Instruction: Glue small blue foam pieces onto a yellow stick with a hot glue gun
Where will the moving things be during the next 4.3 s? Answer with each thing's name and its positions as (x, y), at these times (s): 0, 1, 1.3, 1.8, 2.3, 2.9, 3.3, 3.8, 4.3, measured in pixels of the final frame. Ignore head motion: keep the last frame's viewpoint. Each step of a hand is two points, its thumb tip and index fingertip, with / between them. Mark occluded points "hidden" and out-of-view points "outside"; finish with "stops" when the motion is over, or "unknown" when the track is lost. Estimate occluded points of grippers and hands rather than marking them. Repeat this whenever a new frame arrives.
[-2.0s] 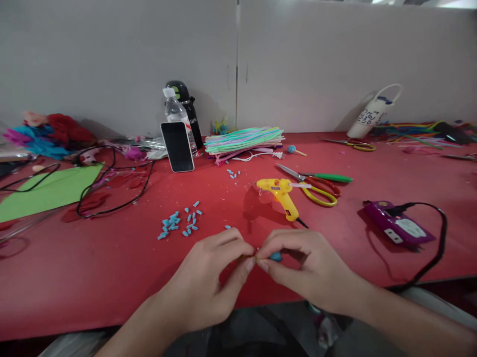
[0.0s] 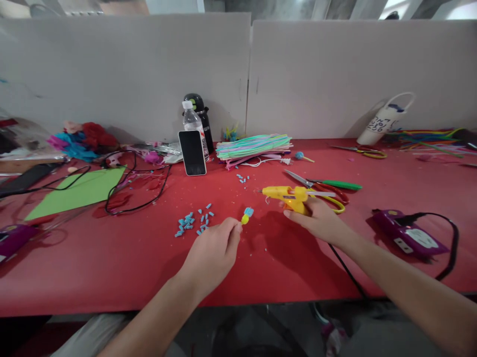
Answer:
yellow stick with blue foam head: (245, 219) (243, 220) (243, 220) (243, 221) (242, 222) (243, 222) (251, 226) (255, 227) (189, 185)
yellow hot glue gun: (292, 196) (292, 228) (292, 228) (291, 229) (291, 230) (293, 224) (296, 202) stops
left hand: (238, 227)/(237, 239) (237, 230)/(234, 241) (237, 230)/(233, 242) (238, 231)/(233, 243) (237, 231)/(233, 243) (237, 232)/(234, 244) (245, 234)/(240, 248) (248, 233)/(244, 250) (191, 196)/(193, 208)
right hand: (285, 210)/(284, 207) (277, 238)/(271, 241) (278, 237)/(272, 243) (278, 238)/(282, 254) (278, 239)/(278, 252) (280, 233)/(273, 236) (286, 211)/(295, 217) (302, 250)/(315, 260) (208, 203)/(207, 206)

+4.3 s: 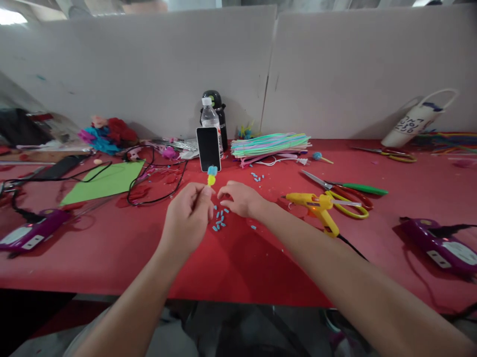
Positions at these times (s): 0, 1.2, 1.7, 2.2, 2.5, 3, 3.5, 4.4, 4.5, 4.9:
yellow stick with blue foam head: (211, 179) (280, 226) (284, 228) (277, 223) (280, 227) (280, 229) (282, 232) (287, 236) stops
small blue foam piece: hidden hidden (284, 239) (286, 227) (287, 229) (287, 229) (289, 229) hidden hidden hidden
left hand: (213, 191)/(214, 202) (279, 235)/(277, 249) (283, 234)/(281, 254) (277, 230)/(274, 246) (279, 235)/(277, 249) (280, 237)/(279, 250) (281, 240)/(279, 255) (285, 242)/(283, 258) stops
right hand: (225, 199)/(223, 202) (284, 239)/(282, 247) (287, 237)/(288, 248) (293, 228)/(292, 234) (295, 231)/(294, 237) (294, 230)/(295, 236) (296, 227)/(296, 231) (297, 231)/(289, 224) (297, 232)/(289, 226) (297, 231)/(290, 228)

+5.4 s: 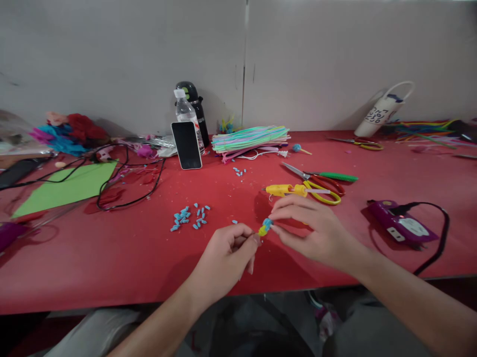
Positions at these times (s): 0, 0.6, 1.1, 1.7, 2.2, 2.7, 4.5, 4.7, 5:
yellow stick with blue foam head: (263, 230) (262, 231) (257, 226) (244, 212) (243, 213) (236, 210) (240, 215) stops
yellow hot glue gun: (291, 190) (291, 190) (291, 190) (291, 190) (293, 195) (303, 192) (295, 224) stops
left hand: (260, 236)/(259, 254) (257, 237)/(256, 255) (252, 231)/(252, 248) (241, 216)/(246, 225) (237, 217)/(236, 233) (237, 216)/(238, 230) (239, 219)/(239, 236) stops
right hand: (278, 228)/(271, 223) (274, 233)/(265, 233) (281, 218)/(282, 227) (285, 241)/(305, 250) (295, 215)/(305, 212) (288, 205)/(288, 210) (278, 237)/(270, 238) unknown

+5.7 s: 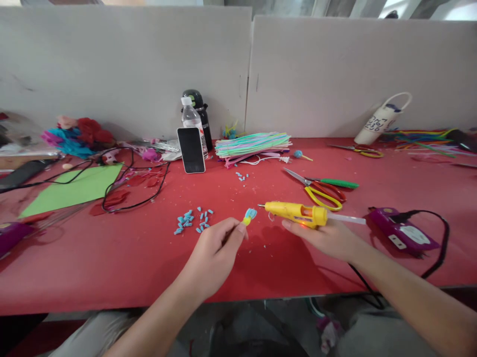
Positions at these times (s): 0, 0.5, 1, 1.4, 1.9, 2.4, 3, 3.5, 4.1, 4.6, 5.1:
yellow stick with blue foam head: (247, 221) (252, 228) (245, 221) (229, 209) (217, 198) (248, 215) (256, 218) (256, 218) (254, 216) (259, 220) (260, 223)
yellow hot glue gun: (300, 213) (297, 197) (302, 197) stops
small blue foam piece: hidden hidden hidden hidden hidden hidden hidden (261, 232) (265, 226) (269, 221) (268, 222)
left hand: (244, 225)/(243, 243) (248, 233)/(246, 252) (243, 227)/(241, 246) (229, 215)/(232, 229) (216, 206)/(221, 216) (249, 224)/(248, 237) (257, 228)/(254, 244) (257, 228)/(252, 245) (258, 228)/(253, 245) (255, 226)/(257, 238) (258, 230)/(259, 242)
right hand: (286, 224)/(280, 223) (288, 209)/(298, 207) (266, 192)/(268, 199) (233, 171)/(237, 168) (235, 183)/(234, 183) (265, 237)/(270, 245) (262, 230)/(270, 239) (265, 231)/(268, 240) (263, 232)/(266, 240) (276, 222)/(273, 228) (274, 221)/(272, 226)

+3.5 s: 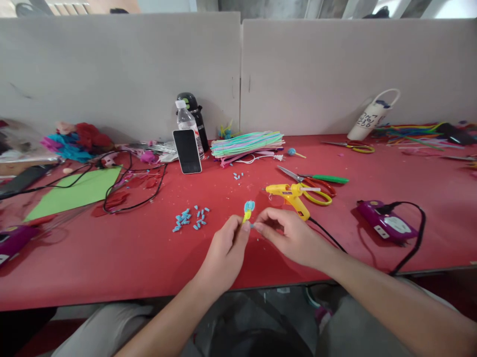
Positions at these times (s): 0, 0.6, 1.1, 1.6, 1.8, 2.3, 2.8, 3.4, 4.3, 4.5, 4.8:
yellow stick with blue foam head: (247, 214) (245, 212) (251, 216) (252, 218) (253, 219) (255, 222) (256, 224) (257, 226) (254, 224) (247, 219) (240, 215)
small blue foam piece: (252, 226) (255, 221) (259, 216) (259, 217) (259, 218) (259, 218) hidden hidden hidden hidden hidden
left hand: (248, 223)/(244, 239) (249, 223)/(245, 238) (247, 221)/(249, 232) (249, 225)/(251, 236) (251, 225)/(252, 238) (252, 228)/(251, 244) (252, 229)/(252, 242) (253, 230)/(254, 242) (249, 228)/(248, 244) (242, 227)/(243, 235) (234, 224)/(236, 228)
right hand: (256, 225)/(259, 233) (253, 226)/(257, 234) (265, 217)/(263, 222) (264, 216)/(262, 220) (264, 217)/(263, 222) (265, 216)/(266, 221) (266, 222)/(260, 215) (266, 221)/(262, 220) (268, 228)/(258, 219) (275, 228)/(284, 233) (298, 226)/(323, 230)

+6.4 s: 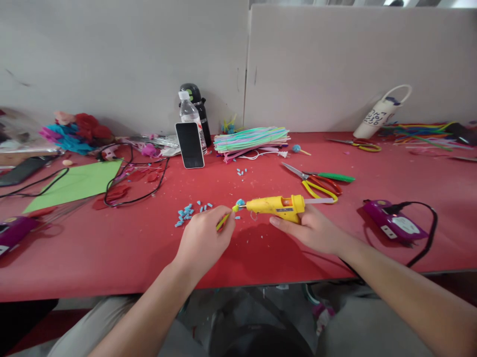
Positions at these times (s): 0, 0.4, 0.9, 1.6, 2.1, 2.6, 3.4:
yellow stick with blue foam head: (236, 208) (235, 208) (234, 208) (235, 209) (235, 209) (234, 209) (206, 191)
yellow hot glue gun: (280, 206) (281, 207) (282, 205) (297, 185) stops
left hand: (230, 217)/(231, 223) (230, 217)/(231, 223) (229, 216)/(231, 222) (229, 217)/(230, 224) (230, 218)/(229, 226) (231, 216)/(231, 225) (202, 198)/(206, 204)
right hand: (272, 220)/(259, 211) (273, 220)/(260, 210) (274, 218)/(264, 212) (289, 194)/(294, 193) (297, 201)/(307, 202) (282, 229)/(290, 238) (251, 200)/(249, 199)

